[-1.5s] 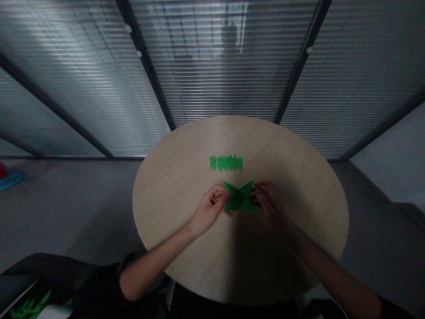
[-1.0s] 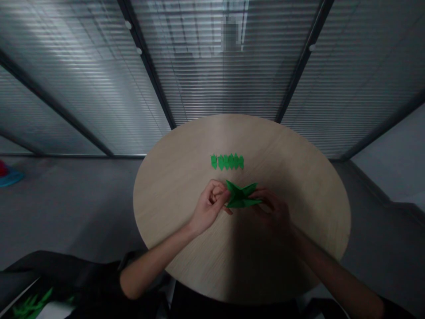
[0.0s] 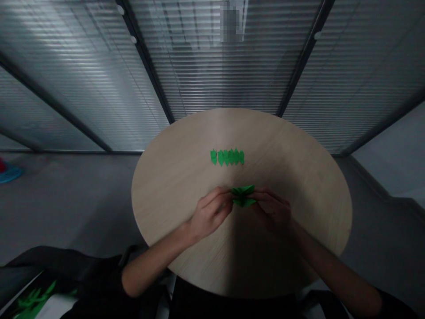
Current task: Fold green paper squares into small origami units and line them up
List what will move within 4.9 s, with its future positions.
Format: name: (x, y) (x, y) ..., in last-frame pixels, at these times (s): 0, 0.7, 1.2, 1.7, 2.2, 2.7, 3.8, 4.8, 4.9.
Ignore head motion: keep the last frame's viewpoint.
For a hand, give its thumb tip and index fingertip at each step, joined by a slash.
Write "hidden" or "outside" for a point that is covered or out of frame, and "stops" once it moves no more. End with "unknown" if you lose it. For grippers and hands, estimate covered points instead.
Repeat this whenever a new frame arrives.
green origami paper: (243, 196) (241, 200) (242, 199) (241, 199) (238, 207) (239, 195) (236, 208) (240, 194) (240, 194)
left hand: (229, 203)/(237, 199) (231, 202)/(234, 199) (240, 207)/(239, 204) (241, 201)/(238, 204) (240, 195)/(232, 206) (241, 195)/(234, 209) (236, 191)/(230, 218) (240, 196)/(237, 215) (240, 197)/(239, 215)
right hand: (251, 202)/(245, 198) (246, 205)/(242, 201) (243, 203)/(244, 205) (240, 203)/(240, 197) (239, 204)/(241, 207) (236, 202)/(240, 213) (234, 218)/(233, 226) (243, 197)/(244, 214) (242, 198)/(243, 213)

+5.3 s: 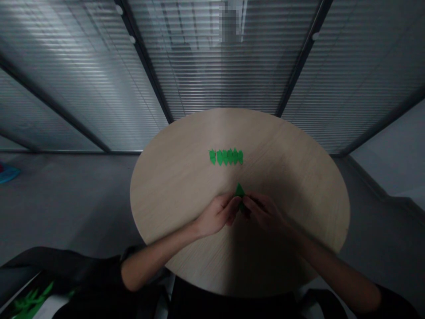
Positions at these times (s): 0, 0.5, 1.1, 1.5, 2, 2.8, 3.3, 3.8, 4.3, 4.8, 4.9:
left hand: (240, 197)/(240, 211) (236, 196)/(235, 190) (238, 197)/(234, 200) (240, 202)/(241, 204) (241, 200)/(236, 197) (241, 196)/(234, 194) (237, 191)/(238, 202) (240, 194)/(233, 199) (236, 195)/(234, 190) (234, 195)/(234, 195) (237, 198)/(234, 197)
right hand: (242, 197)/(243, 211) (241, 195)/(239, 206) (248, 189)/(241, 208) (242, 194)/(240, 205) (240, 197)/(238, 203) (242, 196)/(242, 202) (245, 191)/(244, 202) (239, 196)/(238, 211) (239, 198)/(240, 205) stops

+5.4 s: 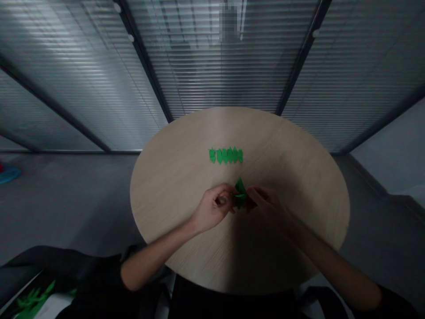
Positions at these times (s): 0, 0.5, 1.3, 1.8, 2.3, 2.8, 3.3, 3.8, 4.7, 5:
left hand: (237, 198)/(236, 199) (240, 197)/(237, 196) (238, 194)/(232, 191) (242, 194)/(237, 203) (240, 191)/(236, 203) (238, 189)/(238, 199) (237, 191)/(232, 205) (234, 210)/(243, 204) (231, 216)/(238, 205) (228, 213)/(236, 202)
right hand: (246, 188)/(242, 201) (241, 196)/(240, 198) (240, 195)/(242, 200) (241, 193)/(242, 198) (242, 192)/(243, 199) (243, 189)/(243, 197) (243, 188)/(245, 199) (243, 195)/(242, 199) (249, 211)/(239, 204) (251, 210)/(239, 204)

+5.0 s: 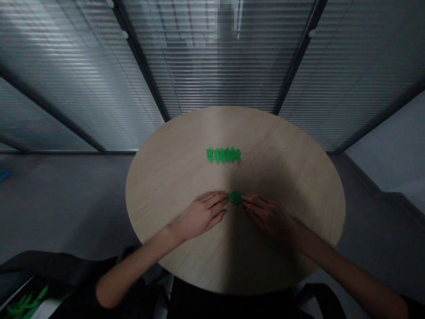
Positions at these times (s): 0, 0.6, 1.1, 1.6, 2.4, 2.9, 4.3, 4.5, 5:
left hand: (226, 213)/(233, 202) (235, 204)/(234, 201) (234, 203)/(235, 202) (233, 200)/(236, 201) stops
right hand: (249, 209)/(236, 204) (241, 203)/(238, 205) (241, 201)/(238, 203) (240, 202)/(238, 203) (240, 199)/(239, 200) (239, 198)/(241, 200) (239, 199)/(244, 201) (239, 198)/(245, 200) (241, 199)/(242, 194)

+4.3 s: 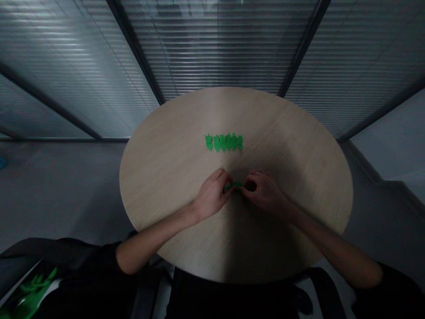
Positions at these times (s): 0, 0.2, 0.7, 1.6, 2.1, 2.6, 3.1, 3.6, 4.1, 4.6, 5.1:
right hand: (240, 188)/(245, 191) (240, 188)/(247, 190) (243, 189)/(243, 183) (242, 191)/(238, 190) (241, 189)/(238, 189) (239, 190)/(239, 191) (238, 186)/(241, 189) (238, 186)/(242, 188) (240, 186)/(236, 186) (241, 181)/(241, 185) (240, 183)/(238, 181)

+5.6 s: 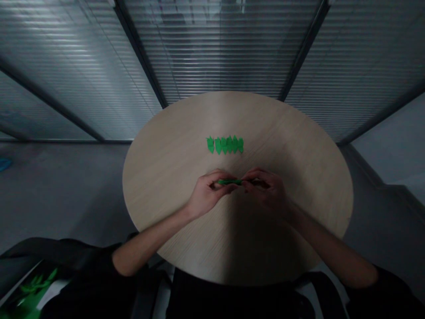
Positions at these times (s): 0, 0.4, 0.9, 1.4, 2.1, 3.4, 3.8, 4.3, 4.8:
left hand: (237, 185)/(237, 184) (235, 184)/(236, 185) (236, 185)/(236, 187) (235, 183)/(233, 189) (236, 182)/(235, 185) (234, 189)/(235, 187) (232, 189)/(235, 188) (231, 188)/(235, 188) (231, 188)/(232, 191)

